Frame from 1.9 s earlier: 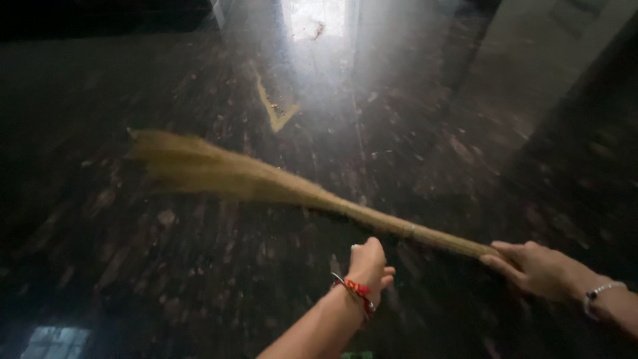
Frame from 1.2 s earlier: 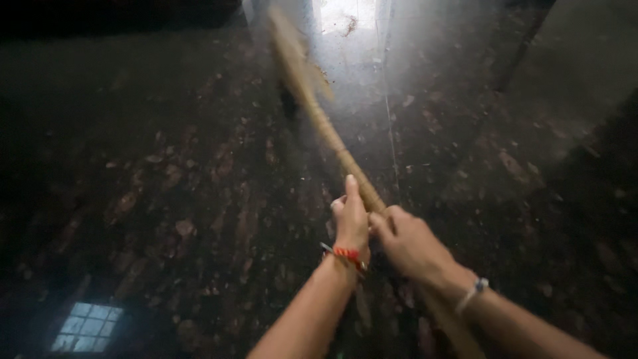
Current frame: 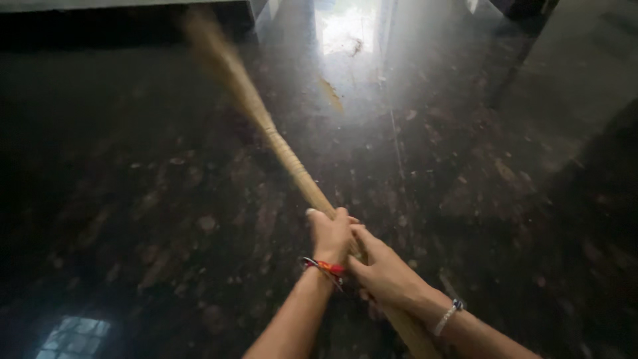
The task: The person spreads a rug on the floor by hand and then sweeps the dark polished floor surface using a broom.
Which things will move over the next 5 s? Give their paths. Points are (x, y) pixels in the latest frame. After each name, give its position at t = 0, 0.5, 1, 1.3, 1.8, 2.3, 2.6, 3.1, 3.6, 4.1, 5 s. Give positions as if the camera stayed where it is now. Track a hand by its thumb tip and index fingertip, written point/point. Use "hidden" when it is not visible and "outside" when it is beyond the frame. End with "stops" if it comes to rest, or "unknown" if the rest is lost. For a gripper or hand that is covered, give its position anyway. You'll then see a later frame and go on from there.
straw broom with pink handle: (287, 158) (271, 185) (244, 167) (195, 186) (271, 144) (290, 136) (276, 171) (347, 150) (281, 159) (338, 133) (236, 151)
left hand: (340, 211)/(328, 211) (307, 219)/(319, 238) (273, 203)/(290, 209) (240, 207)/(241, 219) (292, 170)/(288, 175) (330, 175)/(327, 187) (332, 218)/(321, 230) (372, 183)/(364, 193) (342, 191)/(344, 203) (357, 167)/(352, 179) (275, 179)/(281, 191)
right hand: (341, 258)/(343, 239) (299, 247)/(300, 266) (278, 222)/(280, 240) (251, 223)/(249, 236) (289, 175)/(288, 194) (338, 194)/(329, 201) (341, 236)/(335, 249) (377, 208)/(371, 223) (362, 210)/(351, 214) (358, 179)/(352, 196) (296, 190)/(292, 203)

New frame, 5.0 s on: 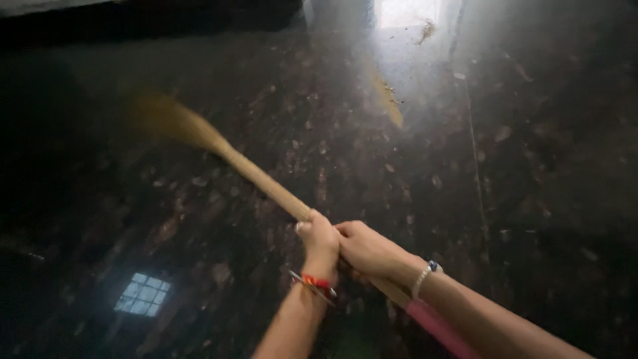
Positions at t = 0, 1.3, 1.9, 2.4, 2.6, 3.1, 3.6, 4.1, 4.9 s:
straw broom with pink handle: (262, 179) (391, 154) (403, 166) (374, 203) (402, 216) (442, 120) (434, 126) (419, 126) (428, 168)
left hand: (309, 212)/(316, 223) (427, 208)/(413, 223) (496, 209)/(497, 222) (441, 212)/(442, 219) (455, 224)/(445, 231) (480, 159)/(481, 163) (419, 163)/(442, 177) (441, 164)/(464, 179) (301, 206)/(286, 201)
right hand: (331, 238)/(326, 251) (438, 237)/(430, 263) (518, 245)/(532, 240) (546, 261)/(550, 267) (600, 274)/(615, 282) (512, 170)/(529, 202) (513, 201)/(524, 234) (461, 191)/(464, 207) (386, 175)/(397, 177)

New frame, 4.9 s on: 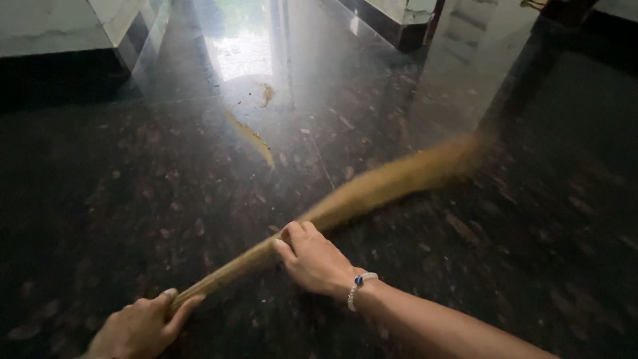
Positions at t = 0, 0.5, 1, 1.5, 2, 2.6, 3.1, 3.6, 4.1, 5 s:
straw broom with pink handle: (309, 220) (236, 190) (301, 169) (319, 188) (269, 161) (293, 146) (307, 208) (339, 167) (301, 150) (260, 168)
left hand: (194, 300)/(173, 299) (172, 249)/(146, 270) (270, 220)/(255, 240) (285, 230)/(266, 243) (265, 172)/(258, 200) (315, 167)/(338, 179) (330, 195)/(338, 198) (349, 198)/(353, 204) (305, 200)/(320, 205) (271, 206)/(293, 205)
right hand: (277, 243)/(287, 239) (294, 227)/(305, 225) (272, 195)/(282, 201) (279, 208)/(287, 215) (284, 195)/(284, 211) (324, 164)/(329, 180) (400, 210)/(406, 209) (405, 186)/(419, 196) (345, 177)/(356, 195) (288, 199)/(294, 210)

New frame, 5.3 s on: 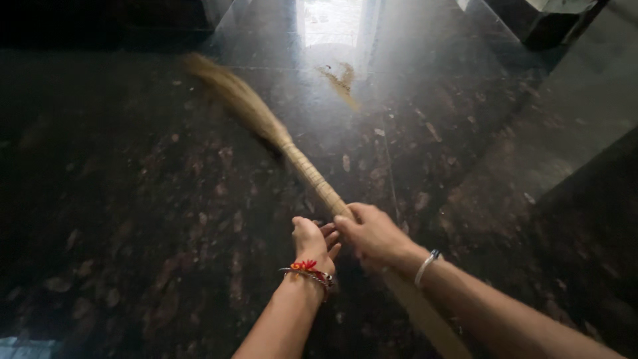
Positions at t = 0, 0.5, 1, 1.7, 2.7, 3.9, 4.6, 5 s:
straw broom with pink handle: (313, 177) (316, 174) (327, 166) (306, 179) (233, 224) (297, 171) (339, 158) (316, 185)
left hand: (298, 220)/(319, 221) (303, 213)/(332, 217) (327, 191)/(349, 201) (339, 193)/(355, 200) (285, 233)/(313, 235) (316, 193)/(321, 202) (360, 178)/(370, 190) (367, 206)/(361, 213)
right hand: (336, 218)/(337, 223) (326, 204)/(324, 212) (337, 190)/(337, 204) (330, 206)/(326, 210) (284, 254)/(284, 257) (306, 204)/(306, 212) (349, 188)/(347, 196) (383, 227)/(386, 237)

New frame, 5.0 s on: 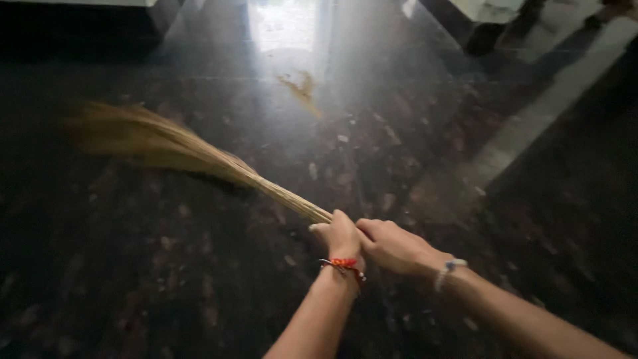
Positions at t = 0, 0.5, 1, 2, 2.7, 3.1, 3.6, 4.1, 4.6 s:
straw broom with pink handle: (287, 197) (306, 192) (307, 230) (364, 165) (380, 127) (354, 103) (334, 194) (292, 151) (306, 129)
left hand: (339, 213)/(333, 220) (344, 203)/(344, 204) (327, 215)/(327, 224) (322, 193)/(316, 197) (373, 182)/(373, 194) (345, 138)/(363, 178) (279, 221)/(246, 240) (256, 175)/(221, 197) (290, 155)/(267, 179)
right hand: (356, 233)/(360, 242) (402, 245)/(412, 261) (412, 267)/(419, 276) (433, 196)/(444, 209) (403, 148)/(413, 162) (348, 116)/(340, 135) (336, 166)/(336, 178) (350, 175)/(351, 180) (358, 176)/(360, 183)

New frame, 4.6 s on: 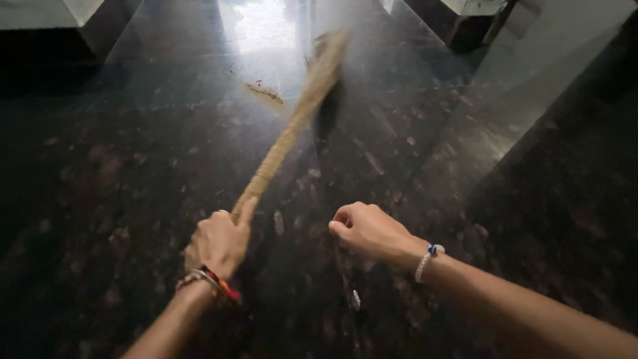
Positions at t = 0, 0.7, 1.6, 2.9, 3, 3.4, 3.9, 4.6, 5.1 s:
straw broom with pink handle: (270, 166) (255, 188) (297, 208) (387, 153) (375, 151) (388, 127) (360, 122) (383, 139) (309, 134)
left hand: (251, 203)/(229, 229) (235, 217)/(205, 237) (278, 220)/(252, 228) (390, 189)/(405, 216) (379, 187)/(397, 215) (378, 176)/(397, 204) (383, 194)/(411, 220) (383, 197)/(408, 228) (311, 160)/(321, 180)
right hand: (334, 228)/(337, 230) (345, 226)/(350, 227) (304, 226)/(288, 204) (383, 142)/(372, 122) (373, 129)/(372, 107) (378, 146)/(374, 161) (357, 144)/(358, 157) (382, 167)/(381, 185) (334, 183)/(329, 194)

